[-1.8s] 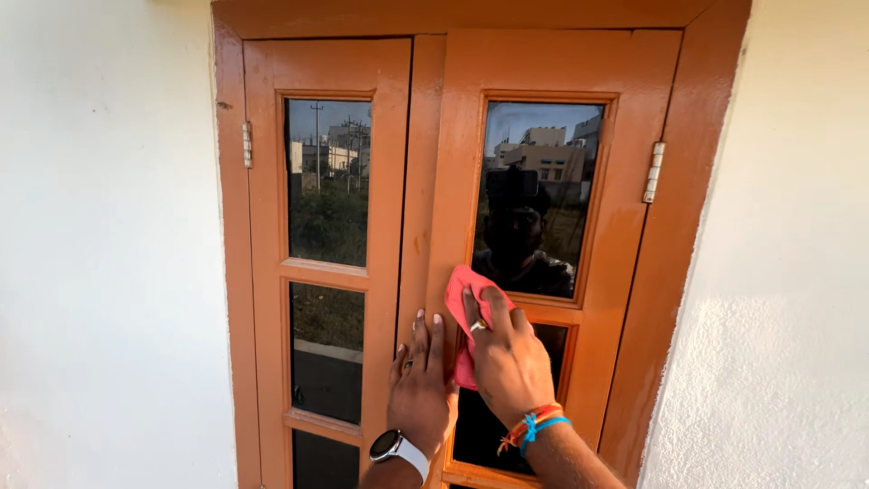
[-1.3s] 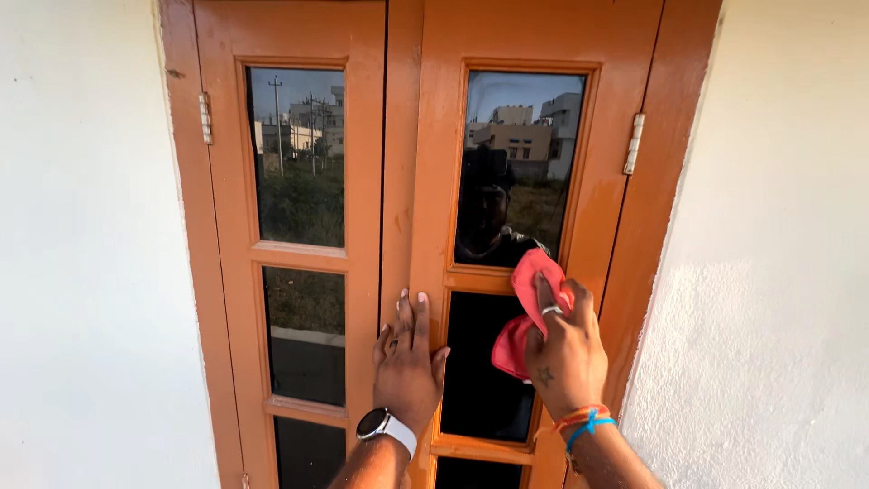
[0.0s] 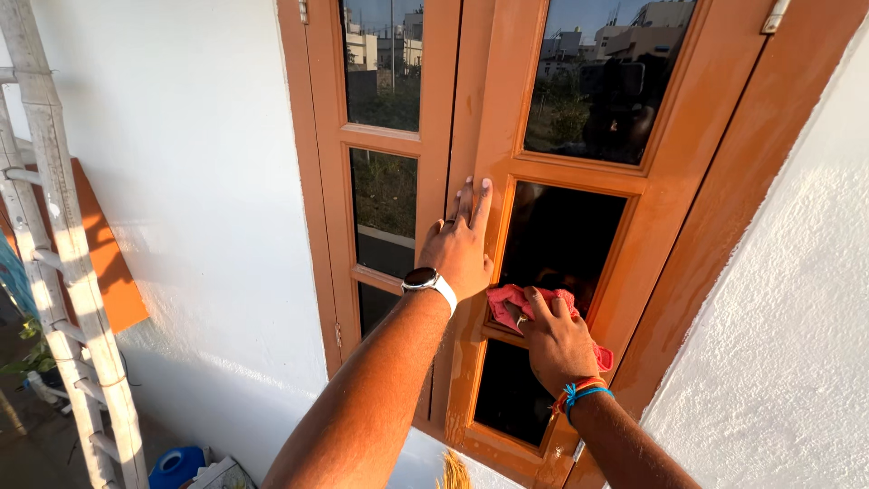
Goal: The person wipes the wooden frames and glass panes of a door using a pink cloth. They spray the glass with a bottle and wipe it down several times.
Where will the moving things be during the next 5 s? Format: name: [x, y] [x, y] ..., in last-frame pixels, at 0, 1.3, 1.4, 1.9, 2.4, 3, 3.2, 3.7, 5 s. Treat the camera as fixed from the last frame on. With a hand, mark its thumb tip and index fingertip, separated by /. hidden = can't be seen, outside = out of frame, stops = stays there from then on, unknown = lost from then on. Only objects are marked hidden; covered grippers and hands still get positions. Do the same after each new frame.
pink cloth: [536, 312] [504, 321] [505, 317] [527, 241] [525, 259] [558, 183] [565, 197] [541, 301] [516, 300]
left hand: [480, 254]/[482, 178] [483, 253]/[488, 178] [482, 254]/[488, 179] [464, 234]/[483, 176] [471, 234]/[485, 180] [500, 227]/[487, 175] [501, 228]/[488, 177] [517, 237]/[529, 190] [498, 248]/[535, 202]
right hand: [537, 337]/[521, 315] [499, 372]/[478, 332] [507, 362]/[483, 328] [530, 280]/[508, 251] [526, 301]/[506, 264] [557, 231]/[552, 215] [557, 236]/[548, 208] [540, 336]/[531, 321] [503, 325]/[504, 313]

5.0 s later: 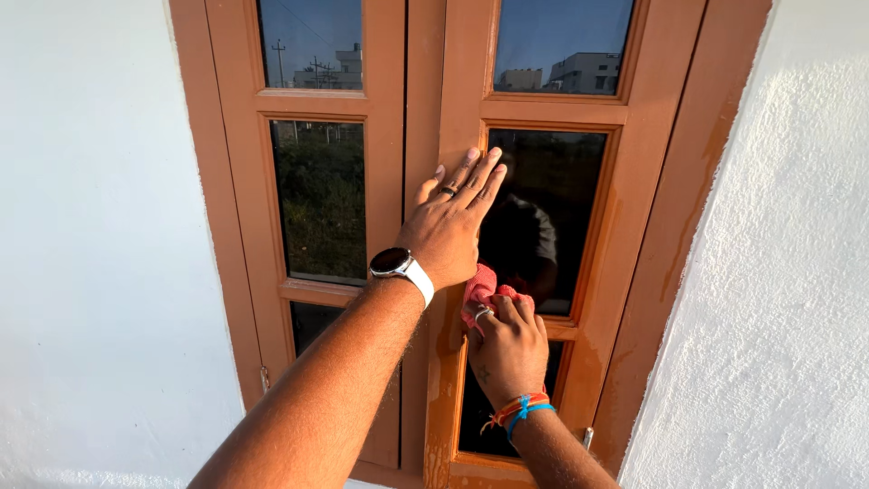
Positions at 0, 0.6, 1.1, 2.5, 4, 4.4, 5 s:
pink cloth: [489, 295] [530, 312] [514, 335] [554, 320] [458, 322] [447, 230] [429, 399]
left hand: [462, 233]/[500, 166] [462, 236]/[489, 175] [461, 245]/[497, 175] [440, 300]/[408, 239] [395, 301]/[419, 267] [393, 306]/[413, 256] [403, 352]/[415, 312]
right hand: [479, 328]/[478, 314] [522, 352]/[519, 332] [508, 371]/[511, 353] [557, 366]/[545, 326] [447, 358]/[447, 348] [451, 271]/[437, 236] [438, 426]/[437, 401]

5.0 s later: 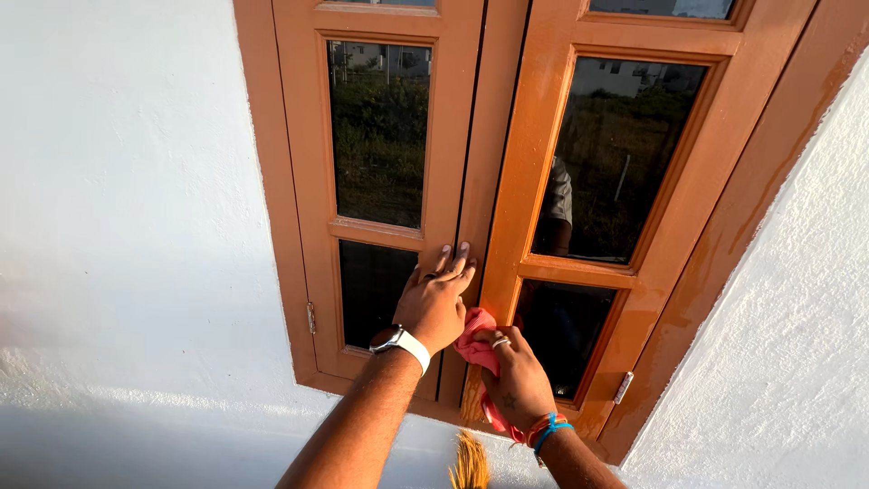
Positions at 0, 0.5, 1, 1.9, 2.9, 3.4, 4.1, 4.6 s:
pink cloth: [479, 345] [507, 344] [519, 169] [526, 217] [513, 264] [510, 347] [519, 295] [492, 358]
left hand: [457, 299]/[469, 260] [517, 361]/[498, 297] [531, 205]/[529, 145] [516, 242]/[548, 204] [497, 276]/[530, 257] [504, 361]/[526, 347] [517, 315]/[533, 293] [507, 385]/[503, 378]
right hand: [488, 371]/[488, 347] [563, 328]/[529, 322] [671, 217]/[732, 157] [673, 206]/[737, 148] [666, 209]/[731, 150] [663, 212]/[725, 154] [665, 214]/[725, 157] [674, 231]/[728, 179]

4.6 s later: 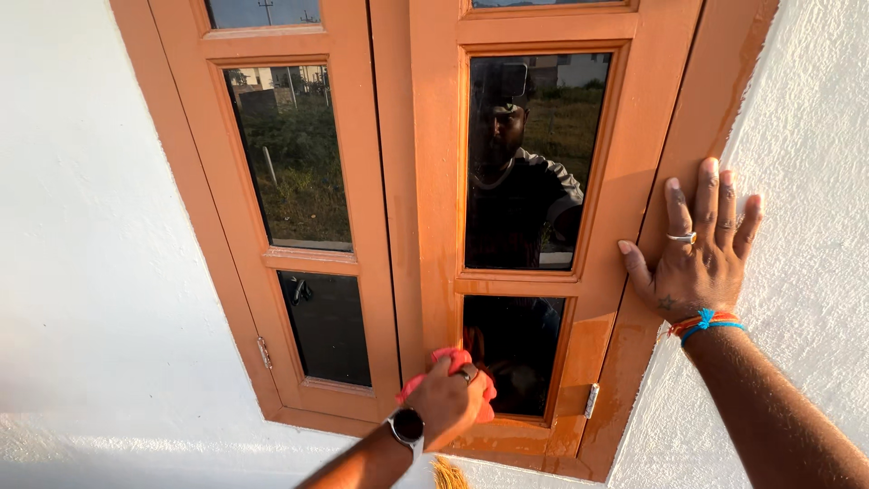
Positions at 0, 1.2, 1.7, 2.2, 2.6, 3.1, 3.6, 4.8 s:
pink cloth: [455, 383] [517, 428] [482, 427] [509, 424] [505, 381] [517, 317] [556, 341] [501, 325]
left hand: [470, 411]/[468, 404] [504, 446]/[507, 417] [468, 444]/[473, 418] [501, 438]/[503, 415] [503, 388]/[513, 373] [510, 322]/[511, 313] [541, 340]/[549, 326] [489, 342]/[496, 309]
right hand: [622, 241]/[672, 183] [630, 243]/[675, 184] [631, 241]/[674, 181] [627, 241]/[666, 176] [621, 237]/[662, 175] [622, 240]/[667, 179] [580, 329]/[614, 290] [604, 359]/[613, 322]

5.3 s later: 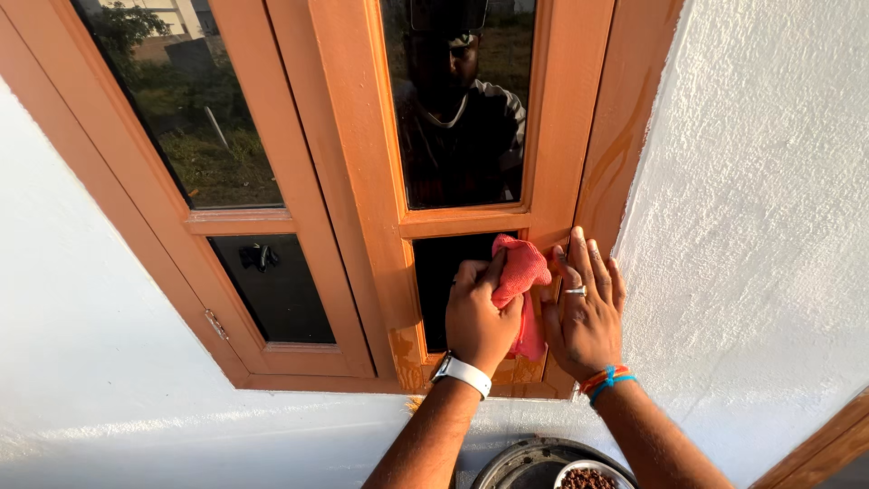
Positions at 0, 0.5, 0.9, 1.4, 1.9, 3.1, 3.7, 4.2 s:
pink cloth: [520, 283] [473, 326] [419, 285] [450, 383] [568, 223] [524, 308] [551, 311] [578, 285]
left hand: [518, 293]/[505, 252] [413, 256]/[393, 234] [379, 203]/[347, 185] [401, 205]/[373, 209] [400, 199]/[371, 203] [527, 251]/[550, 193] [539, 248]/[552, 191] [560, 246]/[571, 203]
right hand: [552, 295]/[561, 253] [476, 307]/[490, 285] [434, 281]/[426, 243] [462, 384]/[454, 352] [576, 242]/[581, 196] [533, 319]/[540, 277] [542, 309]/[567, 296] [563, 293]/[591, 268]

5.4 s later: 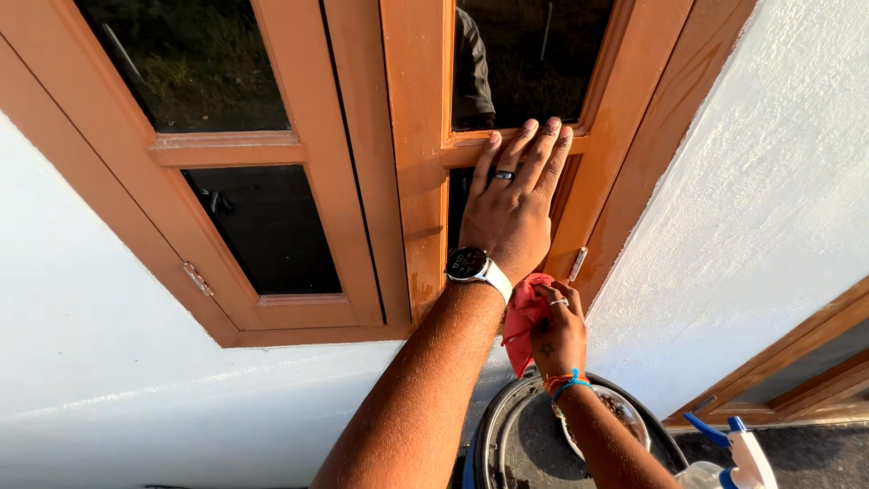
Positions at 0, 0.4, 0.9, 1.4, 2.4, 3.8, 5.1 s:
pink cloth: [527, 315] [580, 210] [540, 355] [531, 321] [501, 319] [495, 323] [495, 335]
left hand: [534, 191]/[567, 124] [535, 186]/[566, 126] [531, 194]/[568, 129] [530, 195]/[564, 132] [520, 190]/[564, 129] [414, 239]/[378, 229] [412, 236]/[385, 243]
right hand: [540, 317]/[537, 284] [591, 212]/[599, 181] [556, 345]/[554, 320] [544, 312]/[560, 302] [512, 317]/[516, 291] [501, 313]/[506, 309] [509, 332]/[504, 312]

